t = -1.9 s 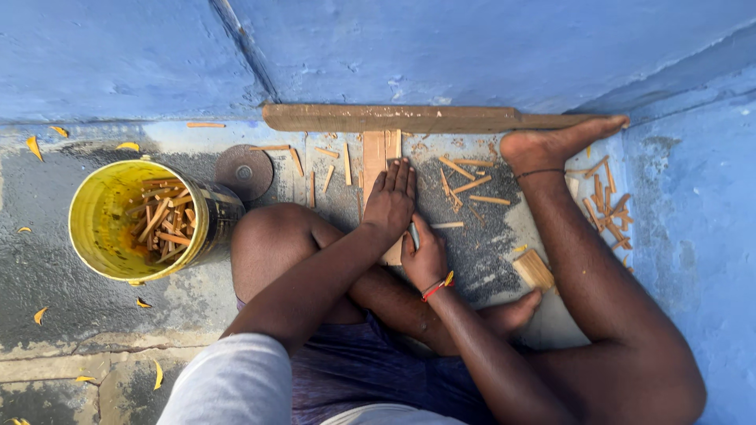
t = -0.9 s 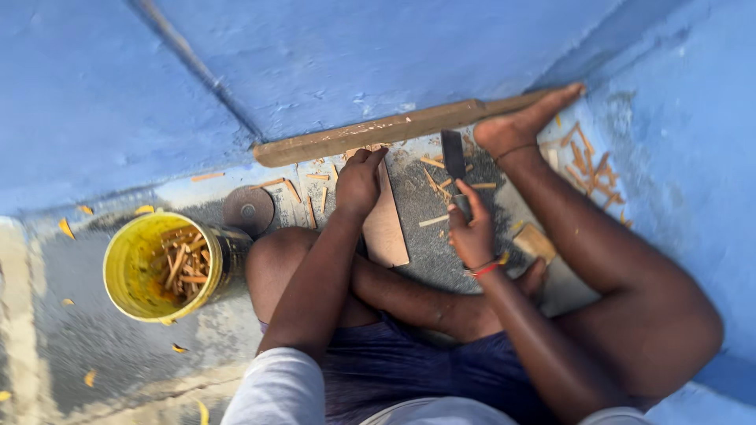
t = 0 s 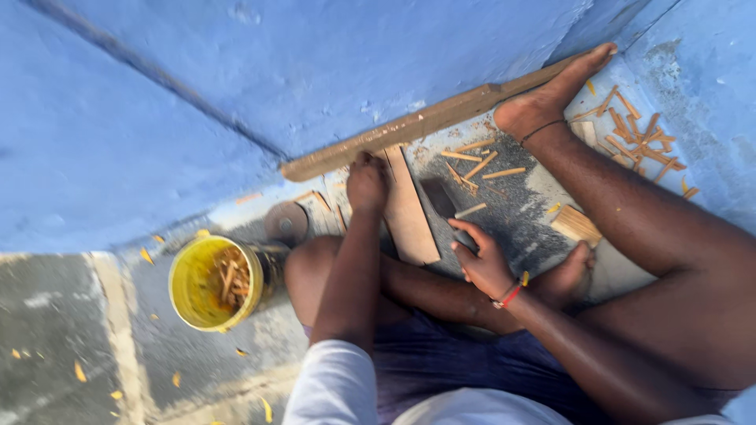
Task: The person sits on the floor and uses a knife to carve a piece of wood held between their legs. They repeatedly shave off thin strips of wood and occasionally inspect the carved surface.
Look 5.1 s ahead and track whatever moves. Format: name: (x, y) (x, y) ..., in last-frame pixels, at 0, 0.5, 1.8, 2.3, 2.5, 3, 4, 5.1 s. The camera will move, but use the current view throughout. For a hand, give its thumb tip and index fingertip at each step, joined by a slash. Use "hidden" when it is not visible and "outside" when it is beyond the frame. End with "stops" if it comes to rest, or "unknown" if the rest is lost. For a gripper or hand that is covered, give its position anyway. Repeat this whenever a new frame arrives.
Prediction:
wide flat-bladed carving knife: (449, 213) (436, 211) (440, 220) (435, 220) (428, 222) (423, 223) (417, 217) (423, 240)
left hand: (380, 172)/(382, 168) (360, 185)/(353, 186) (388, 184)/(377, 184) (392, 191)/(382, 171) (388, 191)/(383, 172) (392, 197)/(380, 166) (405, 205)/(397, 177) (412, 217)/(404, 188)
right hand: (452, 247)/(448, 222) (437, 246)/(436, 222) (441, 251)/(440, 230) (436, 252)/(434, 229) (434, 254)/(430, 231) (430, 256)/(432, 227) (411, 227)/(408, 205) (417, 251)/(416, 224)

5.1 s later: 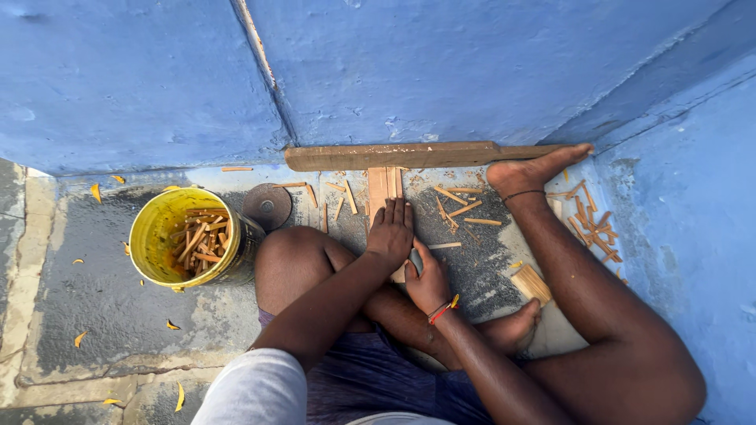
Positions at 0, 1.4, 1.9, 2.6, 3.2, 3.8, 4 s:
wide flat-bladed carving knife: (413, 254) (438, 234) (423, 239) (393, 244) stops
thin pale wooden stick: (391, 183) (376, 172) (396, 174) (408, 179) (391, 190) (384, 184) (377, 180)
left hand: (406, 231)/(405, 203) (386, 191)/(378, 183) (389, 177)/(393, 171) (394, 177)/(396, 166) (384, 181)/(387, 174) (368, 181)/(371, 174) (362, 180)/(368, 174)
right hand: (408, 263)/(413, 237) (437, 267)/(442, 243) (420, 266)/(424, 243) (396, 275)/(398, 252) (405, 276)/(408, 251) stops

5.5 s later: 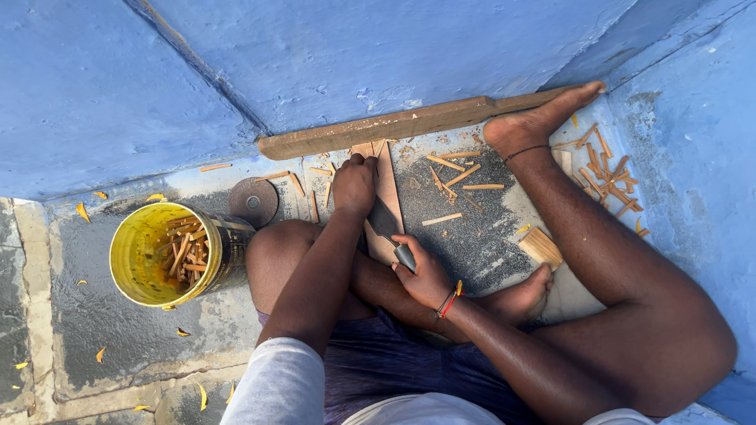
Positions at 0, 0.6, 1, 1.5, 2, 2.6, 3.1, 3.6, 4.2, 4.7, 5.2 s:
wide flat-bladed carving knife: (390, 233) (390, 233) (390, 233) (424, 224) (418, 217) (412, 212) (409, 237) (409, 234) (398, 202) (403, 198) (405, 194)
left hand: (369, 173)/(373, 164) (372, 173)/(375, 162) (372, 172)/(375, 162) (379, 174)/(380, 164) (382, 173)/(382, 158) (390, 194)/(394, 161) (395, 216)/(392, 182) (398, 211)/(393, 179) (391, 185)/(384, 154) (373, 180)/(371, 162) (381, 177)/(387, 168)
right hand: (393, 266)/(393, 238) (393, 267)/(394, 237) (394, 264)/(399, 234) (418, 257)/(429, 232) (414, 252)/(423, 223) (411, 249)/(420, 218) (403, 251)/(408, 218) (401, 243)/(405, 218) (397, 210)/(397, 185) (402, 227)/(409, 203) (400, 229)/(411, 205)

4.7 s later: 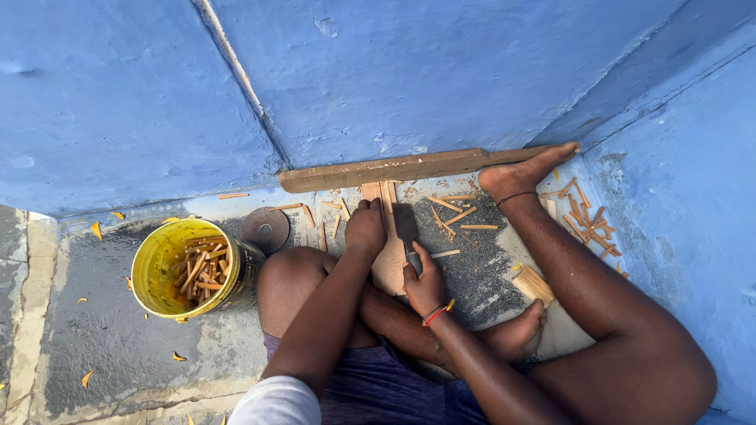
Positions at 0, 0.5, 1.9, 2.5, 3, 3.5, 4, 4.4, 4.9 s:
left hand: (380, 218)/(378, 202) (387, 216)/(392, 209) (381, 221)/(382, 216) (382, 215)/(382, 211) (380, 216)/(381, 208) (380, 216)/(381, 207) (381, 215)/(383, 211) (382, 217)/(382, 214) (380, 214)/(382, 203)

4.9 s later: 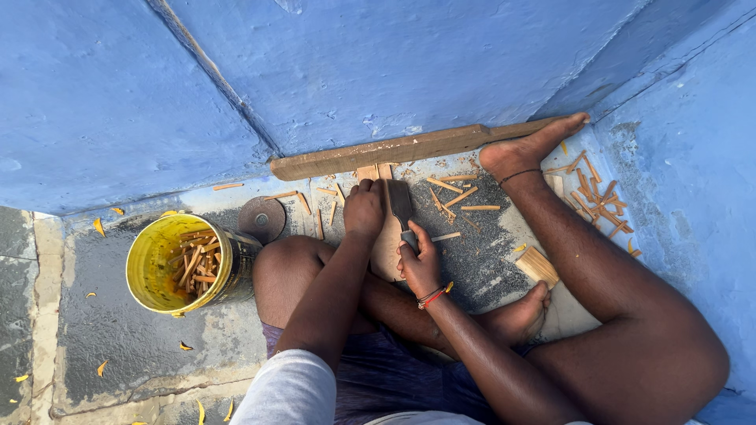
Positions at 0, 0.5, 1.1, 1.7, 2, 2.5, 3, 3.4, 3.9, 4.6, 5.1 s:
wide flat-bladed carving knife: (403, 214) (403, 214) (404, 214) (417, 236) (414, 196) (397, 189) (384, 190) (383, 189) (390, 169) (397, 175) (398, 171)
thin pale wooden stick: (384, 177) (384, 177) (385, 175) (369, 199) (382, 208) (382, 203) (385, 201) (386, 203) (386, 207) (384, 207) (391, 209)
left hand: (377, 196)/(379, 185) (378, 200)/(376, 187) (383, 195)/(384, 177) (364, 193)/(366, 192) (381, 207)/(385, 200) (388, 205)/(384, 199) (386, 204)/(385, 199) (386, 208)/(386, 203) (383, 211)/(383, 207) (379, 213)/(379, 208) (387, 212)/(388, 209)
right hand: (401, 245)/(409, 222) (401, 245)/(409, 222) (401, 245)/(409, 222) (406, 242)/(406, 223) (409, 212)/(405, 185) (390, 156)/(403, 159) (378, 150)/(391, 163) (370, 147)/(384, 161) (364, 154)/(378, 168) (370, 160)/(384, 175) (374, 153)/(387, 168)

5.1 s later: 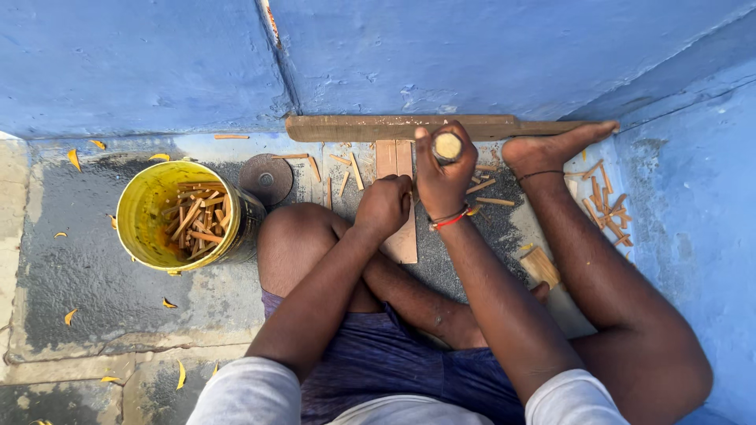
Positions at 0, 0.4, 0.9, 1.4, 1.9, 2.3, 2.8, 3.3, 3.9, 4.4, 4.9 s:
wide flat-bladed carving knife: (442, 151) (436, 147) (453, 141) (464, 155) (444, 163) (427, 165) (463, 211) (438, 232) (431, 234) (396, 260) (395, 271)
thin pale wooden stick: (410, 190) (408, 189) (410, 184) (413, 184) (409, 187) (406, 190) (402, 192) (401, 193) (399, 191) (396, 187) (417, 217)
left hand: (406, 192)/(406, 189) (405, 189)/(406, 182) (404, 191)/(405, 185) (404, 191)/(406, 186) (406, 192)/(404, 192) (401, 200)/(400, 195) (399, 194)/(400, 188) (397, 196)/(396, 187) (396, 181)/(395, 176) (388, 176)/(389, 174) (415, 206)/(415, 197)
right hand: (420, 127)/(431, 146) (413, 124)/(426, 143) (429, 116)/(440, 136) (437, 131)/(444, 151) (420, 139)/(431, 157) (411, 149)/(418, 159) (477, 176)/(483, 192) (446, 211)/(449, 221) (430, 221)/(438, 231) (354, 293)/(374, 287) (355, 307)/(372, 295)

